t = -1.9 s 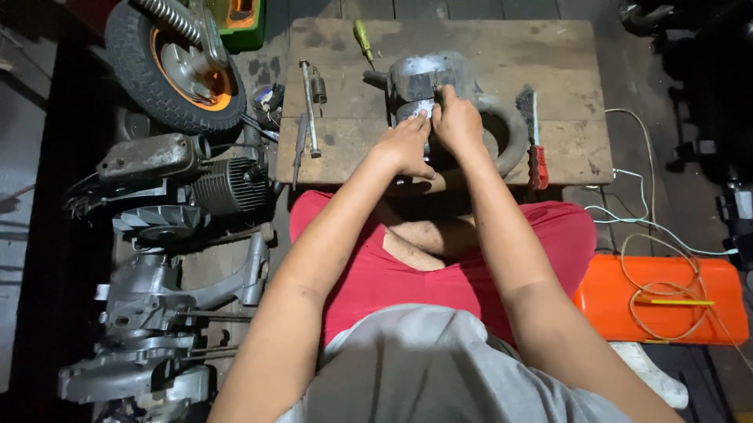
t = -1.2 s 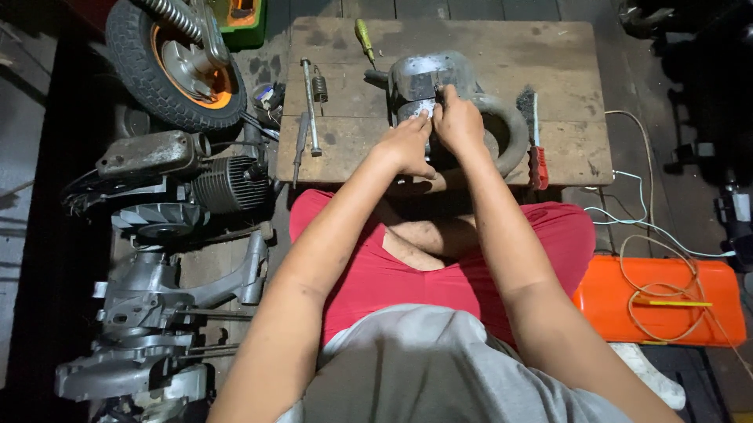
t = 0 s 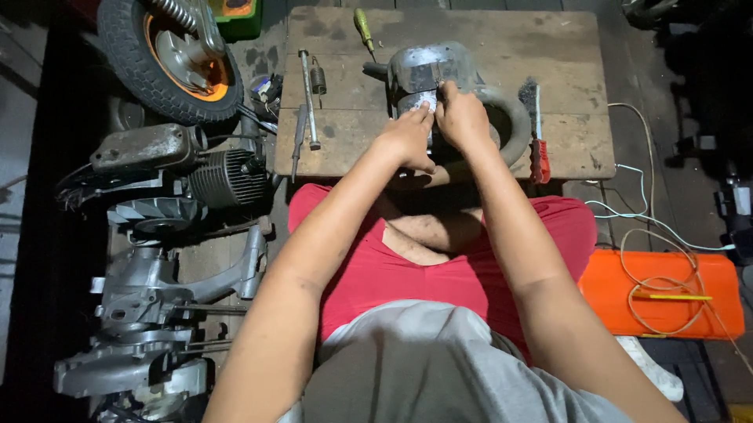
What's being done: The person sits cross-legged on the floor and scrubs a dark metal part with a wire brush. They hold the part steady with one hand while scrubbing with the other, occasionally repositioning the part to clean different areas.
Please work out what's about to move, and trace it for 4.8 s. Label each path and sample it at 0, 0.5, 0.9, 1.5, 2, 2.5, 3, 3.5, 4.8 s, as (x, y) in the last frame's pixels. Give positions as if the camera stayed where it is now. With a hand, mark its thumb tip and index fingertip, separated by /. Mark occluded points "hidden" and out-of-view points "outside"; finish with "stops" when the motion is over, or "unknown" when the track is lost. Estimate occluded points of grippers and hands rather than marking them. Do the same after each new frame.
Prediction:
small dark scrubbing tool: (441, 90) (442, 81) (448, 64) (442, 73) (442, 75) (439, 88) (444, 80) (446, 74) (440, 86)
right hand: (441, 104)/(444, 92) (437, 92)/(442, 86) (445, 78)/(449, 59) (441, 88)/(448, 74) (441, 88)/(447, 74) (439, 102)/(444, 94) (440, 88)/(440, 80) (441, 88)/(453, 80) (439, 97)/(446, 93)

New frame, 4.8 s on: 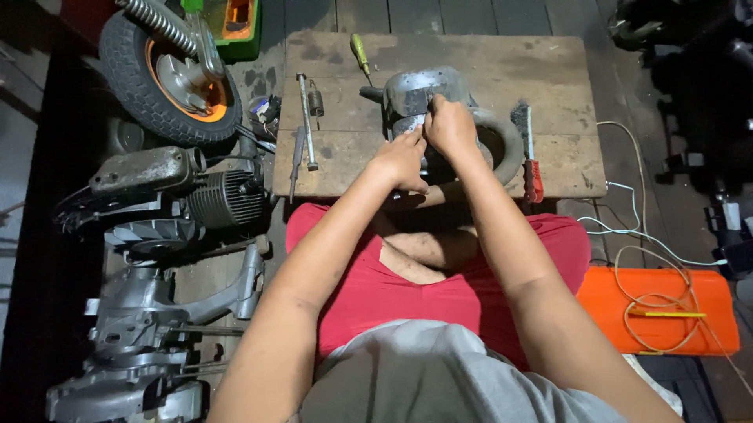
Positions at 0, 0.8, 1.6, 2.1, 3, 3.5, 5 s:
small dark scrubbing tool: (432, 103) (441, 124) (435, 111) (445, 90) (441, 109) (434, 107) (450, 94)
right hand: (431, 115)/(438, 111) (444, 135)/(441, 133) (437, 124)/(441, 120) (445, 98)/(447, 94) (442, 118)/(443, 115) (435, 118)/(440, 114) (452, 101)/(451, 95)

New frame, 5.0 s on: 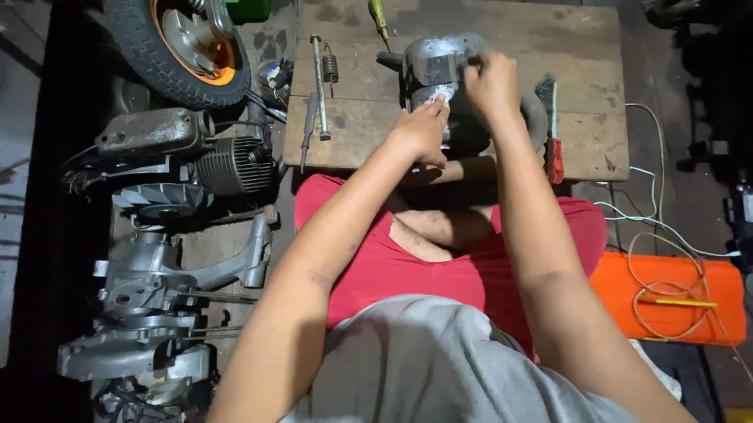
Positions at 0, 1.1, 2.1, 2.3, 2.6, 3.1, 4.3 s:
small dark scrubbing tool: (474, 61) (456, 80) (466, 80) (466, 55) (457, 83) (470, 64) (459, 88)
right hand: (476, 70)/(475, 62) (457, 94)/(462, 88) (469, 92)/(470, 90) (466, 68)/(470, 63) (456, 98)/(465, 94) (470, 74)/(474, 70) (459, 101)/(464, 96)

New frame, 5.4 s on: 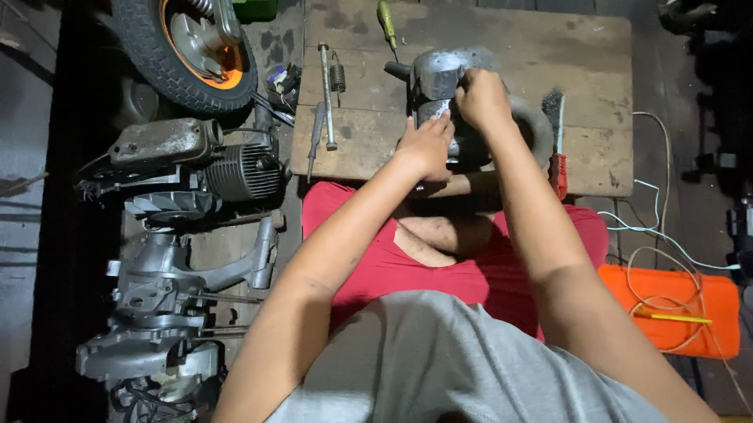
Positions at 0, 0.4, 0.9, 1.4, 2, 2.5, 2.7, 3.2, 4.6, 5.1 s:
small dark scrubbing tool: (464, 79) (476, 75) (470, 103) (465, 109) (463, 106) (463, 108) (463, 106) (470, 109) (466, 80) (469, 81)
right hand: (464, 90)/(467, 89) (474, 85)/(477, 81) (469, 112)/(472, 110) (463, 117)/(466, 116) (463, 115)/(464, 113) (458, 120)/(466, 118) (458, 120)/(465, 117) (465, 113)/(471, 122) (465, 91)/(469, 87) (468, 92)/(473, 89)

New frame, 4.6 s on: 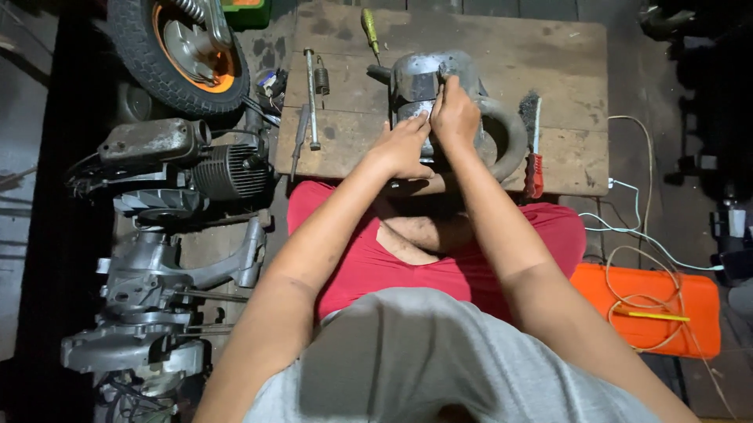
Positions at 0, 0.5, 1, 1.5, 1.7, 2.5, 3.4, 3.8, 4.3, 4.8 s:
dark metal exhaust muffler with curved pipe: (437, 106) (443, 107) (449, 113) (448, 122) (445, 116) (426, 111) (422, 110) (424, 110) stops
small dark scrubbing tool: (445, 78) (447, 79) (455, 82) (452, 93) (449, 89) (437, 83) (444, 82) (430, 85) stops
left hand: (427, 176)/(426, 121) (430, 178)/(430, 117) (429, 177)/(432, 123) (438, 182)/(430, 136) (434, 181)/(428, 131) (426, 173)/(417, 128) (416, 173)/(414, 123) (422, 175)/(414, 129) stops
right hand: (443, 88)/(448, 84) (447, 89)/(452, 86) (452, 94)/(457, 87) (450, 103)/(450, 101) (446, 99)/(448, 94) (435, 89)/(440, 97) (442, 86)/(445, 86) (427, 92)/(433, 101) stops

